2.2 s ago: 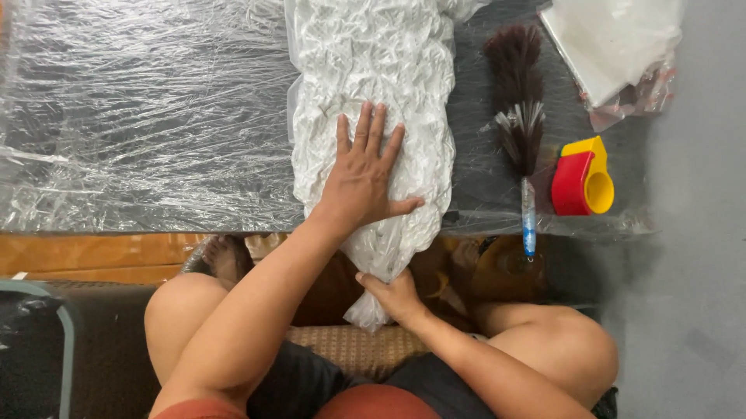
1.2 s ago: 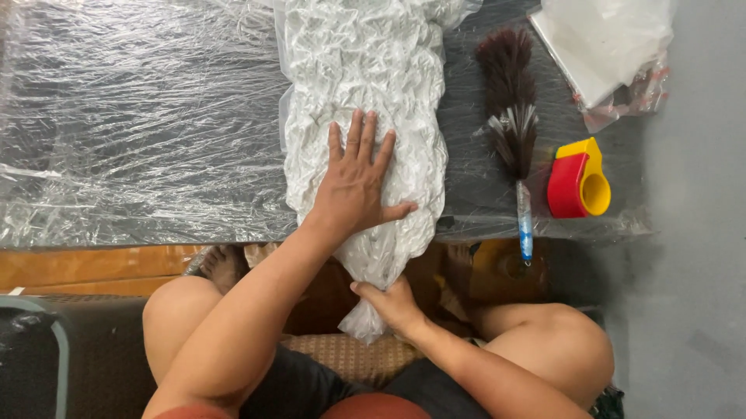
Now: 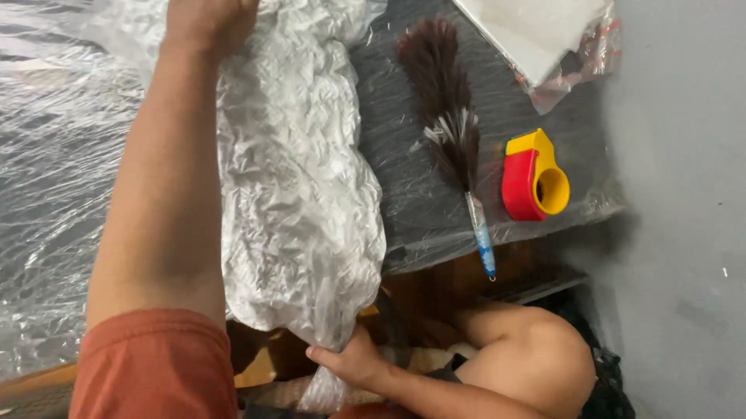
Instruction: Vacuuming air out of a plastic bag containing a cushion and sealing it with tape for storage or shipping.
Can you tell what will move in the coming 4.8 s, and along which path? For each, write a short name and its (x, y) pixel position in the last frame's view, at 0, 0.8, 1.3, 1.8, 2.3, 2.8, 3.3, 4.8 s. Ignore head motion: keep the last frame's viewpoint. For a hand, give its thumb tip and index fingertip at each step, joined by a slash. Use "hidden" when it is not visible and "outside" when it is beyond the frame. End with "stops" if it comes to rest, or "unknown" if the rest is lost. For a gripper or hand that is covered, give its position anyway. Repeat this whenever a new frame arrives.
white cushion in clear plastic bag: (291, 157) (279, 151) (291, 213) (306, 226) (296, 224) (298, 193) (302, 207) (311, 202)
right hand: (316, 352)/(317, 332) (320, 356)/(322, 332) (315, 368)/(315, 336) (317, 362)/(316, 337) (319, 361)/(319, 336) (318, 366)/(317, 340) (313, 361)/(310, 343) (316, 369)/(315, 347)

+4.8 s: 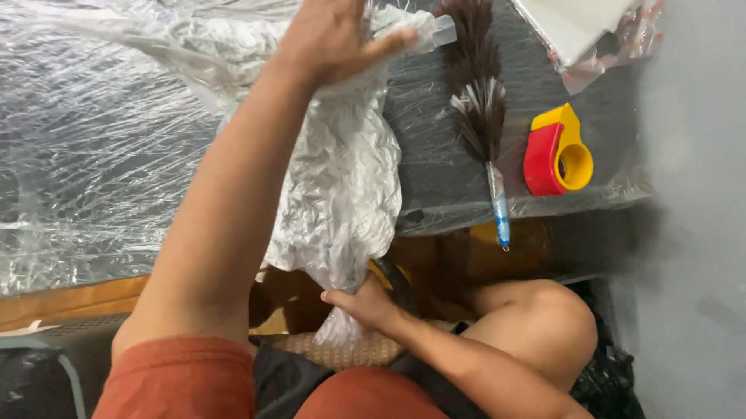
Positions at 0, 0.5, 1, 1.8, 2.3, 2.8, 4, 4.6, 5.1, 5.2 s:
white cushion in clear plastic bag: (332, 128) (317, 132) (318, 126) (319, 125) (317, 122) (329, 116) (320, 122) (326, 132) (318, 122) (320, 123)
left hand: (412, 36)/outside (311, 119)/(262, 4) (299, 86)/(261, 26) (301, 83)/(263, 31) unknown
right hand: (331, 296)/(332, 279) (333, 288)/(331, 265) (342, 296)/(342, 281) (345, 293)/(347, 279) (338, 289)/(344, 263) (336, 290)/(342, 270) (338, 285)/(341, 266) (343, 290)/(342, 267) (345, 295)/(344, 283) (346, 294)/(348, 277)

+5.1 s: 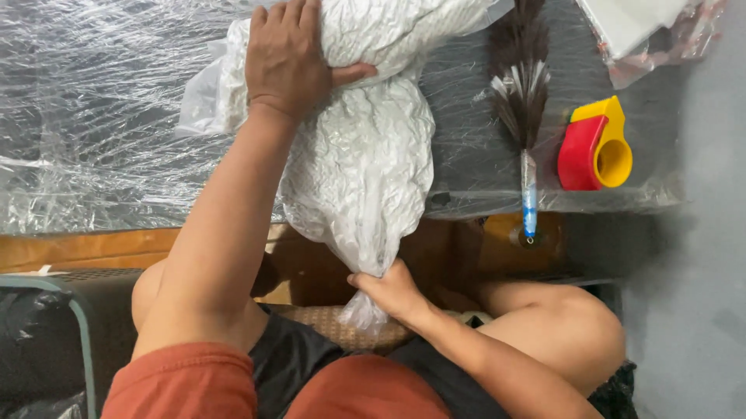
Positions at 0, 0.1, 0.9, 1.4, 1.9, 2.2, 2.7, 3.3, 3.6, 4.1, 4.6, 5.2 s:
white cushion in clear plastic bag: (353, 99) (355, 100) (358, 128) (353, 143) (364, 107) (344, 112) (362, 98) (331, 111) (334, 86) (330, 101) (329, 134) (334, 92)
vacuum hose with grey nozzle: hidden hidden (408, 323) (412, 320) (408, 318) (407, 318) (395, 323) (371, 351) (356, 312) (347, 313) (346, 330) (298, 351)
left hand: (385, 67)/outside (384, 66)/outside (380, 160)/(321, 99) (379, 213)/(333, 164) (366, 101)/(309, 28) (298, 184)/(260, 183) (284, 191)/(308, 179) (334, 311)/(376, 313) (351, 320)/(356, 294) (359, 319)/(354, 298) (367, 330)/(356, 308) (300, 369)/(321, 327)
right hand: (358, 280)/(357, 267) (359, 279)/(361, 262) (356, 271)/(351, 255) (348, 270)/(359, 248) (347, 264)/(356, 244) (346, 267)/(350, 247) (352, 256)/(357, 230) (332, 234)/(328, 241) (325, 175)/(315, 212) (317, 172)/(315, 215) (303, 204)/(312, 243) (330, 198)/(345, 201)

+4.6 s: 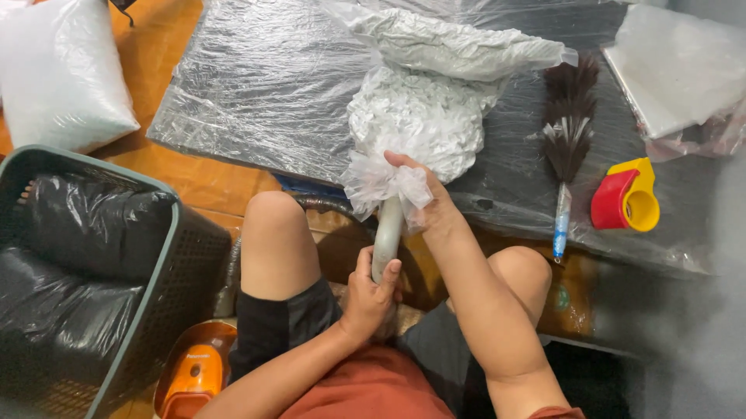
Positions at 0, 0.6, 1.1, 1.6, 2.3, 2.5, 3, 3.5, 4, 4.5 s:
white cushion in clear plastic bag: (425, 93) (426, 90) (434, 107) (427, 105) (429, 95) (418, 107) (413, 131) (409, 141) (421, 133) (439, 103)
vacuum hose with grey nozzle: (386, 250) (337, 271) (358, 272) (410, 236) (397, 233) stops
left hand: (399, 264)/(391, 255) (336, 280)/(356, 268) (332, 250)/(352, 258) (383, 207)/(406, 213) (418, 224)/(425, 229) (332, 236)/(344, 230) (217, 410)/outside outside outside (274, 175)/(272, 176)
right hand: (389, 141)/(386, 170) (399, 161)/(404, 178) (422, 212)/(432, 215) (423, 219)/(434, 225) (419, 217)/(435, 227) (420, 220)/(441, 227) (430, 225)/(443, 224) (435, 227)/(448, 221) (439, 217)/(450, 212) (433, 224)/(444, 232)

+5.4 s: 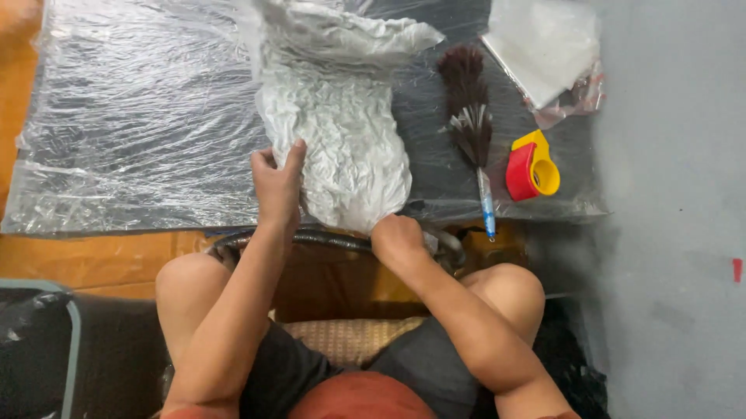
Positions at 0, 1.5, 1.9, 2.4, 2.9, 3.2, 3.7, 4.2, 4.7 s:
white cushion in clear plastic bag: (332, 116) (309, 113) (334, 116) (338, 151) (372, 138) (371, 140) (387, 148) (399, 151) (380, 135)
left hand: (305, 140)/(284, 151) (410, 190)/(395, 139) (398, 192)/(400, 152) (262, 167)/(258, 189) (292, 168)/(307, 153) (353, 227)/(361, 225) (381, 236)/(384, 231) (386, 220)/(380, 224) (371, 226)/(373, 228)
right hand: (379, 229)/(386, 237) (344, 230)/(349, 226) (355, 241)/(359, 237) (364, 215)/(366, 220) (370, 232)/(368, 230) (371, 228)/(374, 230) (369, 242)/(378, 233) (366, 248)/(385, 219) (386, 240)/(384, 236)

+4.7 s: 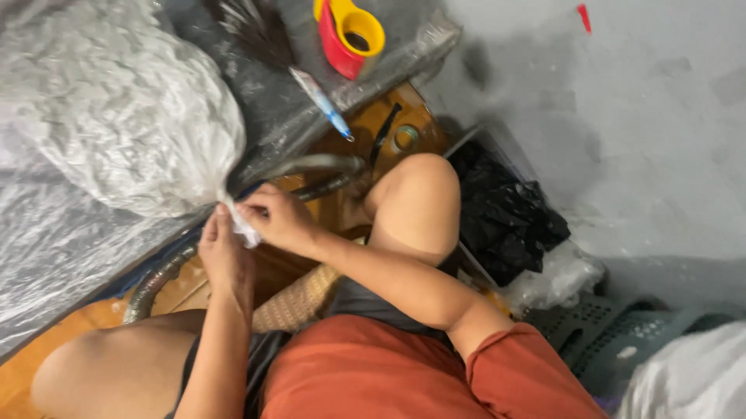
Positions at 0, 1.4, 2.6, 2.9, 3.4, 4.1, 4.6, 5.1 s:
white cushion in clear plastic bag: (128, 105) (122, 128) (121, 147) (141, 136) (126, 145) (136, 143) (135, 146) (128, 150)
red and yellow tape dispenser: (349, 35) (349, 35) (314, 168) (274, 205) (259, 216) (279, 202) (288, 196) (281, 201)
left hand: (218, 208)/(226, 206) (234, 223)/(243, 219) (216, 232)/(237, 227) (233, 225)/(252, 222) (200, 236)/(238, 229) (217, 225)/(245, 233) (216, 222)/(245, 231) (210, 226)/(233, 234)
right hand: (240, 214)/(240, 209) (265, 209)/(257, 209) (327, 157)/(304, 152) (278, 207)/(275, 206) (260, 216)/(265, 207) (286, 197)/(283, 196) (294, 193)/(289, 192) (281, 206)/(289, 199)

